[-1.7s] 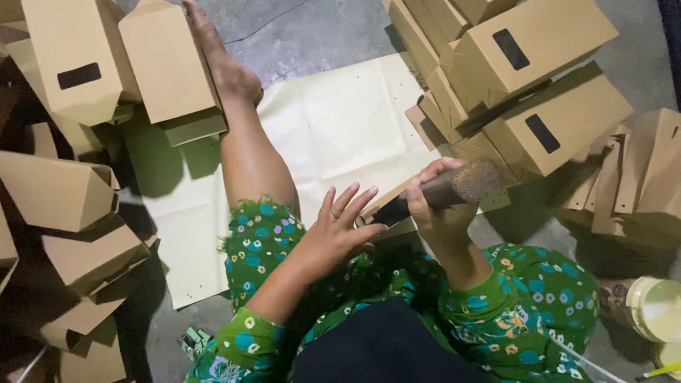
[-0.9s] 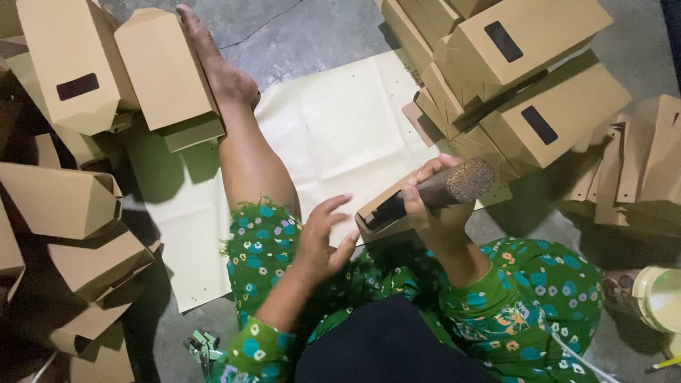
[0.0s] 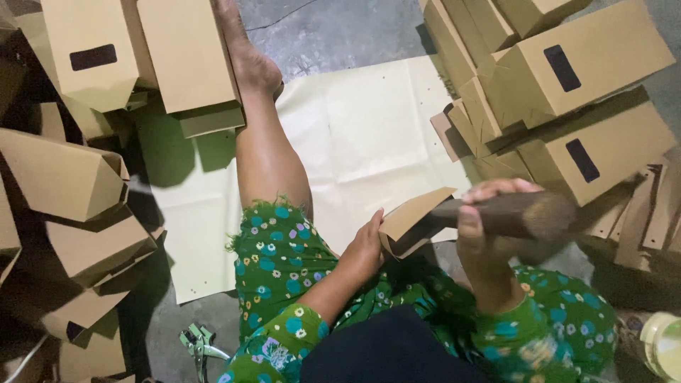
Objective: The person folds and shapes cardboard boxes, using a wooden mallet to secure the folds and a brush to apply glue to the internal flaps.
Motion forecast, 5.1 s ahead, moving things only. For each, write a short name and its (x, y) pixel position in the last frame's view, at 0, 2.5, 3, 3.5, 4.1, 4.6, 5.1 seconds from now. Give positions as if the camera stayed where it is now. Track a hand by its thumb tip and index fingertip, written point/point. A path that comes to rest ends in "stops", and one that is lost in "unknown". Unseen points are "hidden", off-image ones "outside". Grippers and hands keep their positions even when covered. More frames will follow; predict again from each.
dark wooden mallet: (495, 216) (464, 242) (514, 229) (505, 223) (465, 238) (462, 235) (493, 239)
right hand: (466, 204)/(515, 183) (423, 225)/(478, 207) (549, 223)/(570, 217) (523, 250)/(541, 213) (420, 233)/(463, 210) (421, 235)/(477, 206) (456, 225)/(520, 201)

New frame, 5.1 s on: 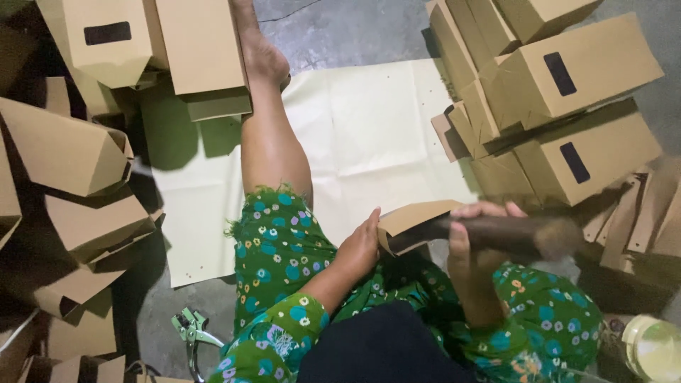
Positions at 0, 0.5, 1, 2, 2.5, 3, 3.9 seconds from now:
dark wooden mallet: (490, 233) (465, 195) (464, 235) (514, 217) (515, 227) (484, 221) (374, 249)
brown cardboard window box: (417, 227) (411, 217) (412, 225) (420, 230) (420, 227) (408, 225) (448, 209)
left hand: (372, 245)/(375, 207) (385, 258)/(384, 240) (388, 258)/(391, 215) (379, 255)/(385, 218) (382, 253)/(382, 218) (377, 255)/(377, 215) (374, 232)/(386, 210)
right hand: (454, 219)/(517, 197) (478, 215)/(468, 183) (431, 237)/(509, 197) (504, 210)/(560, 192) (529, 224)/(552, 213) (516, 246)/(527, 207) (388, 366)/(391, 285)

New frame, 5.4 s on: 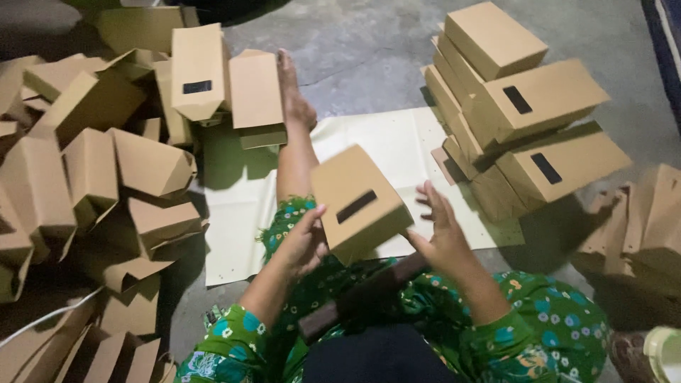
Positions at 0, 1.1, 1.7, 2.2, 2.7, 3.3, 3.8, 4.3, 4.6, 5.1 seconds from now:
brown cardboard window box: (360, 204) (418, 226) (399, 231) (333, 195) (339, 206) (363, 226) (342, 259) (332, 244) (333, 250) (331, 258)
yellow glue tub: (654, 356) (654, 356) (665, 375) (495, 212) (431, 176) stops
green glue brush: hidden hidden hidden (415, 178) (415, 178) (415, 178) (415, 178) (429, 164) (444, 162) (448, 157)
left hand: (323, 206)/(344, 207) (390, 217)/(406, 217) (364, 219)/(378, 218) (312, 214)/(316, 209) (319, 224)/(317, 216) (311, 229)/(266, 207) (358, 222)/(362, 227) (339, 211)/(348, 219) (341, 219)/(352, 225) (334, 232)/(344, 232)
right hand: (403, 240)/(422, 188) outside outside (533, 238)/(533, 226) (444, 190)/(445, 176) (416, 204)/(408, 207) (403, 187)/(393, 188) (426, 168)/(429, 170) (445, 159)/(444, 163) (448, 155)/(450, 158)

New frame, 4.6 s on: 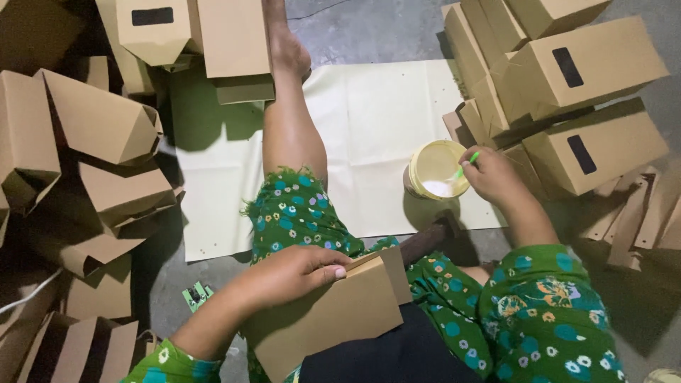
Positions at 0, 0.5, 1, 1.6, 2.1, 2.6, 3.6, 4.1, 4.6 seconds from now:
brown cardboard window box: (330, 309) (327, 320) (323, 325) (320, 331) (317, 336) (319, 334) (323, 330) (314, 343) (305, 349)
green glue brush: (465, 167) (473, 164) (496, 167) (471, 286) (390, 308) (407, 299) (418, 271) (364, 318) (321, 334)
left hand: (342, 270)/(353, 266) (332, 289)/(342, 276) (324, 284)/(343, 281) (321, 288)/(340, 285) (323, 291)/(338, 293) (325, 289)/(342, 292) (325, 284)/(338, 293) (314, 272)/(343, 291) (309, 268)/(342, 291)
right hand: (466, 163)/(464, 165) (472, 161)/(473, 161) (507, 154)/(510, 153) (504, 291)/(494, 283) (391, 329)/(385, 315) (409, 305)/(406, 303) (420, 278)/(417, 271) (367, 327)/(365, 320) (321, 348)/(314, 339)

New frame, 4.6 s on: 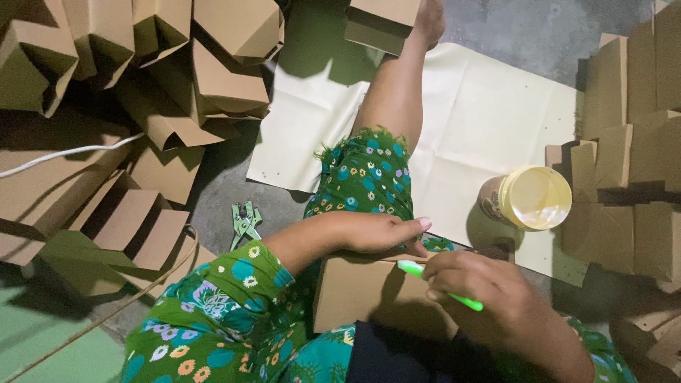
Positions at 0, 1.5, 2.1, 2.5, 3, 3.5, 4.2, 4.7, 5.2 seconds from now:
brown cardboard window box: (383, 295) (422, 280) (429, 277) (432, 276) (433, 262) (334, 103) (290, 149) (327, 152) (282, 174)
yellow glue tub: (529, 198) (529, 198) (529, 198) (529, 198) (529, 198) (529, 198) (529, 198) (546, 181) (558, 189)
green glue brush: (442, 286) (555, 290) (600, 302) (613, 304) (656, 206) (578, 181) (608, 192) stops
left hand: (430, 222)/(428, 259) (440, 223)/(437, 251) (443, 222)/(438, 251) (443, 222)/(439, 249) (393, 267)/(422, 217) (314, 141)/(277, 80) (285, 171)/(265, 121) (331, 175)/(314, 124) (387, 198)/(381, 150)
right hand: (436, 299)/(435, 287) (552, 305)/(543, 298) (598, 318)/(583, 311) (606, 315)/(596, 312) (631, 215)/(639, 203) (517, 203)/(553, 181) (593, 220)/(596, 212) (559, 205)/(555, 209) (568, 215)/(565, 214)

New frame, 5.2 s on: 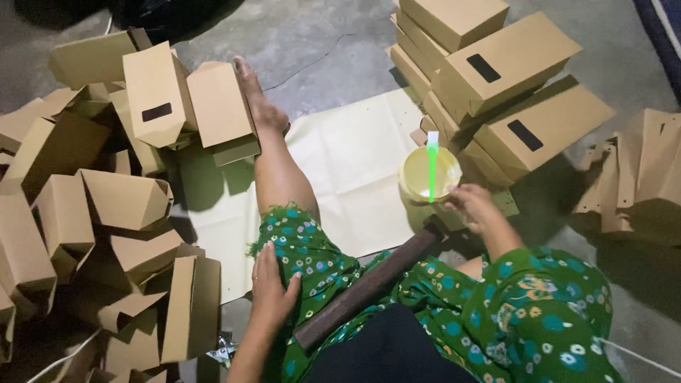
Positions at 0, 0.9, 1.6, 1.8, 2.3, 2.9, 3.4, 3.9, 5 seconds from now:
yellow glue tub: (430, 176) (427, 189) stops
green glue brush: (432, 166) (432, 166) (432, 166) (432, 166) (432, 166) (432, 166) (432, 166) (429, 182) (590, 252)
brown cardboard window box: (222, 109) (222, 109) (219, 119) (266, 141) (381, 198) (395, 267) (362, 269) (326, 266) (398, 290)
left hand: (297, 274)/(269, 244) (271, 225)/(245, 205) (226, 157)/(224, 147) (248, 202)/(255, 192) (312, 287)/(314, 278) (373, 289)/(386, 293) (353, 306)/(322, 256) (317, 303)/(278, 265) (377, 337)/(364, 275)
right hand: (449, 189)/(451, 188) (556, 279)/(537, 243) (491, 257)/(472, 240) (460, 219)/(449, 203) (464, 189)/(461, 167) (446, 285)/(435, 286) (479, 189)/(462, 175) (443, 208)/(425, 192) (646, 244)/(622, 242)

